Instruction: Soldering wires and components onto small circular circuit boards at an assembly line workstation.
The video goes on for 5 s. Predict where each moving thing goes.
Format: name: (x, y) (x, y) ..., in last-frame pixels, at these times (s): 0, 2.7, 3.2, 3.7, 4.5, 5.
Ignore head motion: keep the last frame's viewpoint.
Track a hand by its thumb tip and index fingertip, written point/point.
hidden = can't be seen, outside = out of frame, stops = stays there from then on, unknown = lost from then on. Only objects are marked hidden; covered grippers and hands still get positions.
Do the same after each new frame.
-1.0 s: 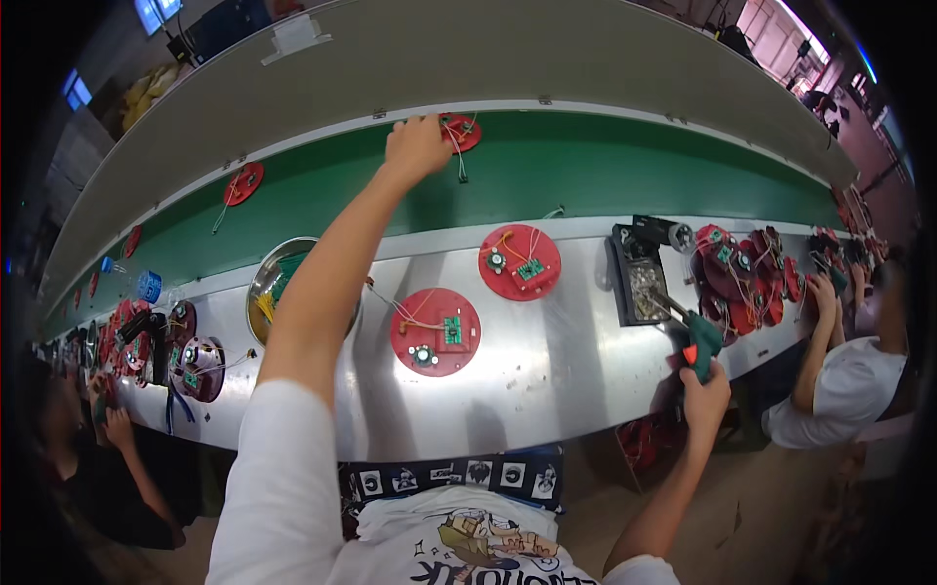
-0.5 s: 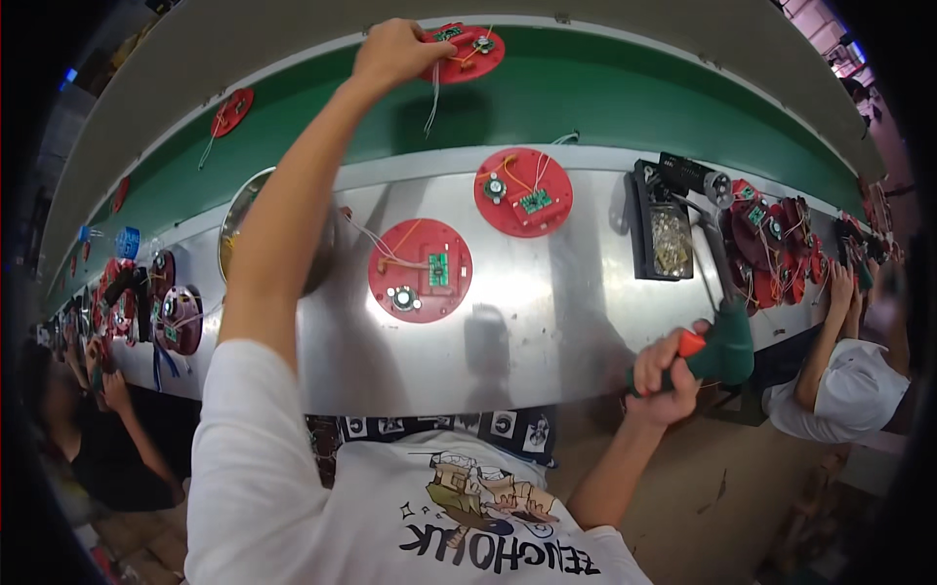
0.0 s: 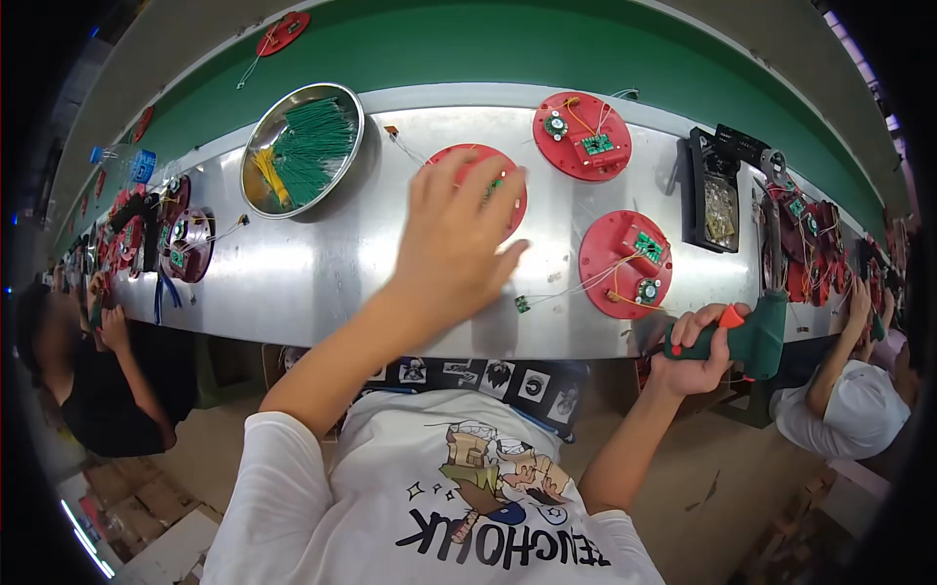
left hand: (520, 243)/(524, 179) (447, 206)/(451, 198) (421, 186)/(422, 176) (435, 173)/(435, 156) (413, 192)/(415, 175) (434, 196)/(435, 183)

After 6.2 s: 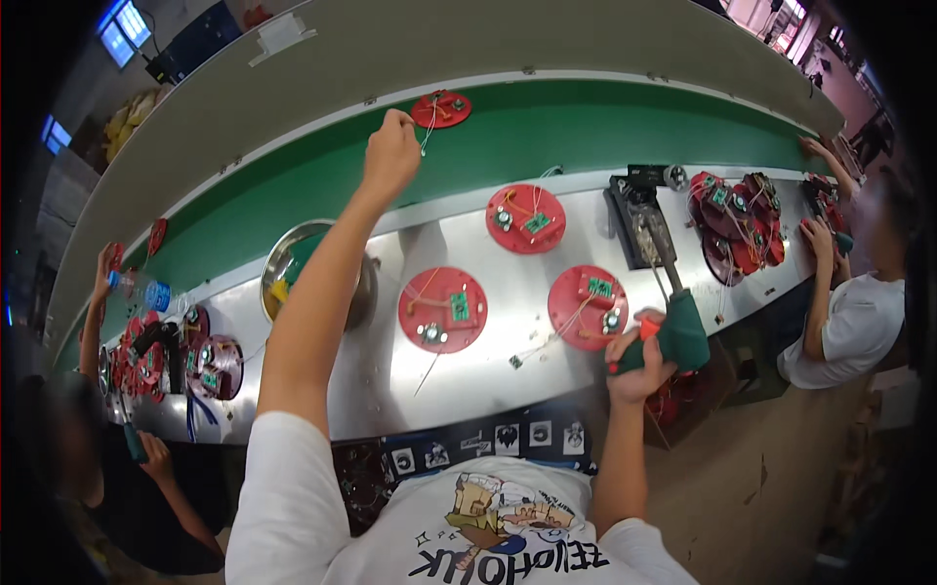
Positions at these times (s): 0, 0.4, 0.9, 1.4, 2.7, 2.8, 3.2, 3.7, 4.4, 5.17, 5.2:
green soldering gun: (675, 331) (644, 346) (661, 347) (669, 357) (587, 375) (594, 374) (586, 375) (587, 374) (629, 360) (704, 354) (704, 354)
red disc with circuit board: (439, 108) (423, 116) (510, 190) (533, 225) (533, 225) (533, 225) (533, 225) (533, 225) (533, 225) (548, 223) (550, 224)
left hand: (412, 122)/(407, 124) (422, 108)/(402, 115) (496, 178)/(506, 168) (431, 310)/(437, 293) (445, 320)/(441, 316) (445, 320)/(441, 316) (444, 320)/(444, 311) (442, 327)/(441, 319) (440, 326)/(440, 315) (551, 214)/(517, 193) (556, 216)/(521, 196)
right hand: (654, 339)/(650, 315) (618, 346)/(611, 338) (639, 338)/(632, 327) (634, 372)/(630, 340) (559, 409)/(558, 379) (569, 405)/(565, 374) (564, 405)/(561, 369) (565, 405)/(561, 378) (608, 386)/(595, 355) (694, 357)/(674, 334) (693, 357)/(674, 333)

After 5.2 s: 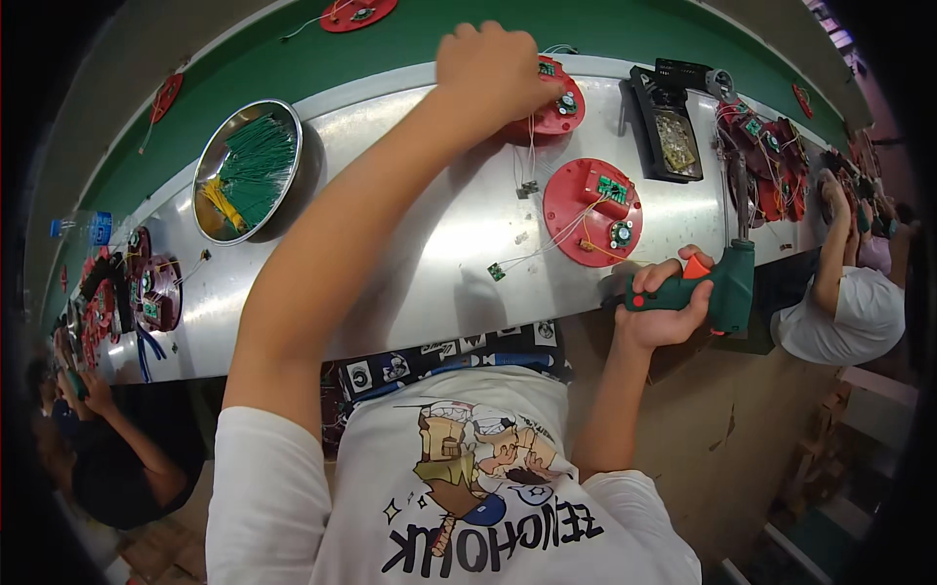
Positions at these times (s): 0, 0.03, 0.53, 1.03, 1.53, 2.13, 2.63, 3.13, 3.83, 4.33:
green soldering gun: (725, 285) (724, 285) (729, 286) (721, 277) (726, 277) (725, 271) (724, 271) (724, 275) (585, 292) (586, 289)
red disc with circuit board: (549, 97) (551, 98) (544, 159) (475, 144) (416, 159) stops
left hand: (553, 87)/(511, 61) (559, 91)/(516, 65) (551, 120)/(503, 102) (457, 115)/(457, 101) (377, 196)/(368, 175) (424, 355)/(427, 338) (270, 147)/(274, 139) (280, 137)/(282, 127) (407, 209)/(407, 199) (411, 207)/(410, 200)
right hand: (712, 286)/(692, 253) (711, 285)/(692, 252) (715, 286)/(696, 255) (708, 275)/(686, 244) (714, 275)/(687, 243) (715, 269)/(691, 238) (715, 266)/(688, 238) (711, 279)/(693, 247) (554, 323)/(557, 264) (554, 326)/(549, 284)

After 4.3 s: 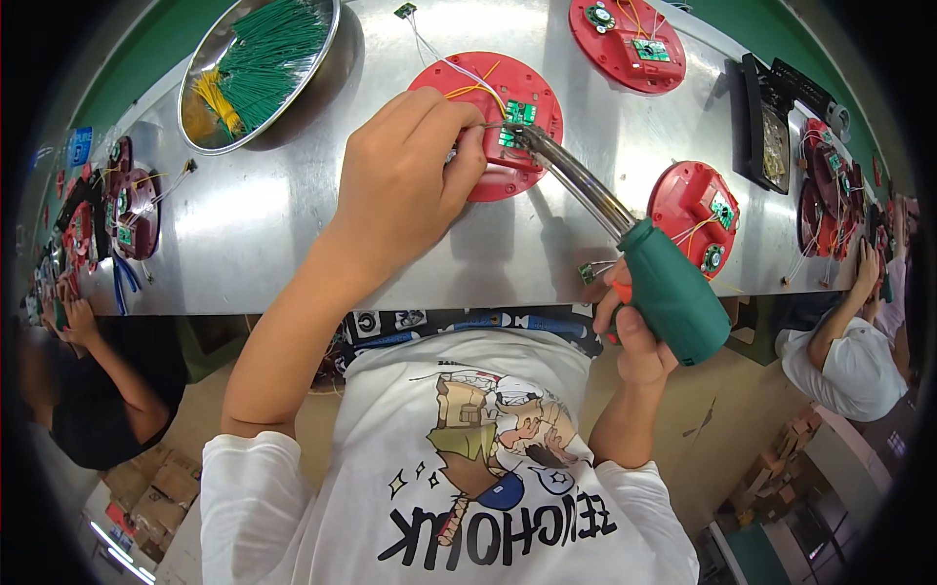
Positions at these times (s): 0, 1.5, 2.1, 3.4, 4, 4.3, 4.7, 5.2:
green soldering gun: (665, 282) (743, 306) (743, 298) (760, 288) (662, 303) (672, 302) (674, 300) (690, 296)
left hand: (471, 129)/(474, 121) (468, 144)/(478, 124) outside (288, 42)/(289, 35) (457, 177)/(462, 165) (443, 169)/(457, 158) (442, 177)/(444, 161) (440, 176)/(443, 161)
right hand: (622, 317)/(620, 262) (705, 328)/(703, 263) (715, 289)/(731, 263) (739, 285)/(727, 244) (623, 325)/(632, 269) (629, 333)/(633, 268) (635, 329)/(632, 272) (649, 334)/(642, 273)

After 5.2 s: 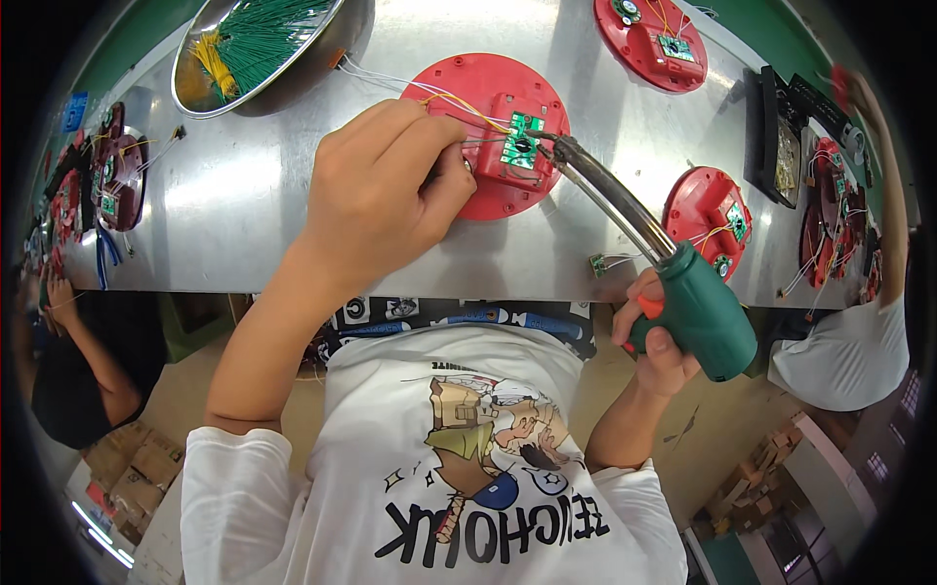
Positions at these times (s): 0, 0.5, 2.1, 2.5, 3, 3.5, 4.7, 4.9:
green soldering gun: (698, 304) (698, 308) (716, 300) (781, 318) (778, 326) (776, 322) (748, 315) (749, 323)
red disc with circuit board: (650, 39) (650, 39) (650, 39) (650, 39) (654, 42) (509, 127) stops
red disc with circuit board: (488, 136) (488, 136) (488, 136) (515, 133) hidden hidden hidden hidden
thin green wire: (482, 140) (357, 99) (495, 139) hidden hidden hidden hidden hidden
left hand: (447, 155)/(452, 138) (340, 105)/(369, 42) (466, 157)/(474, 144) (460, 144)/(447, 91) (626, 32)/outside (518, 160)/(514, 54) (293, 38)/(296, 30) (294, 19)/(297, 9)
right hand: (655, 340)/(649, 277) (656, 342)/(651, 274) (675, 333)/(664, 274) (747, 333)/(737, 277) (755, 328)/(755, 283) (745, 329)/(744, 273) (712, 329)/(713, 270) (710, 335)/(713, 268)

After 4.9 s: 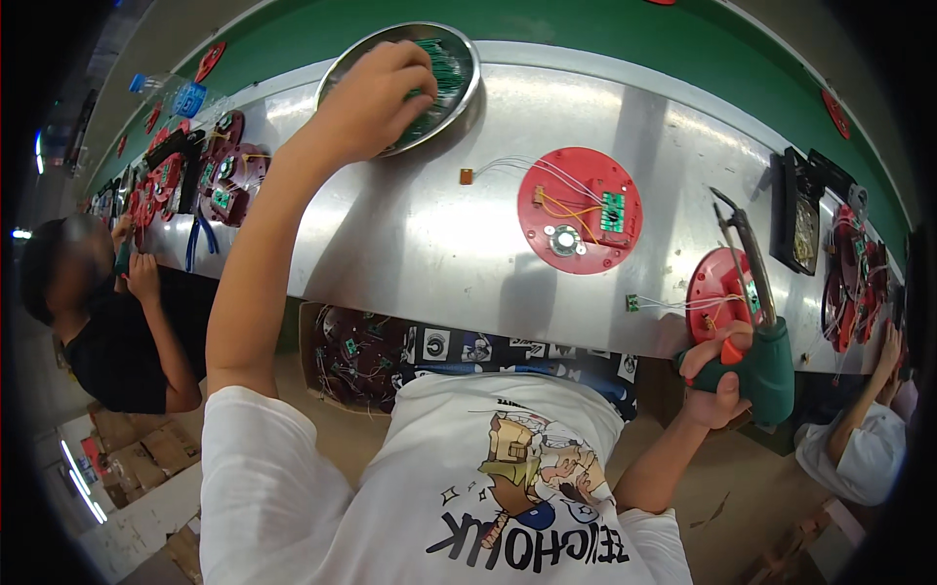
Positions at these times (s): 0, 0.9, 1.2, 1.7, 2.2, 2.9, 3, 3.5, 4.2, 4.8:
green soldering gun: (763, 369) (711, 346) (716, 345) (732, 344) (716, 359) (711, 347) (713, 345) (739, 360) (817, 356) (802, 359)
red disc with circuit board: (580, 209) (580, 209) (580, 209) (580, 209) (580, 209) (580, 209) (580, 209) (580, 209) (597, 146) (609, 9)
red disc with circuit board: (723, 295) (723, 295) (723, 295) (723, 295) (723, 295) (723, 295) (723, 295) (723, 295) (723, 295) (618, 245)
left hand: (420, 95)/(423, 87) (574, 211)/(576, 203) (576, 211)/(577, 202) (576, 209)/(578, 202) (576, 207)/(578, 200) (575, 212)/(579, 203) (575, 212)/(578, 203) (577, 213)/(580, 204) (610, 152)/(605, 88) (605, 225)/(624, 185)
right hand: (729, 379)/(734, 325) (672, 369)/(686, 322) (691, 365)/(697, 313) (697, 369)/(699, 317) (677, 377)/(686, 328) (677, 370)/(692, 312) (678, 370)/(693, 313) (702, 377)/(708, 328) (812, 350)/(799, 320) (787, 358)/(779, 324)

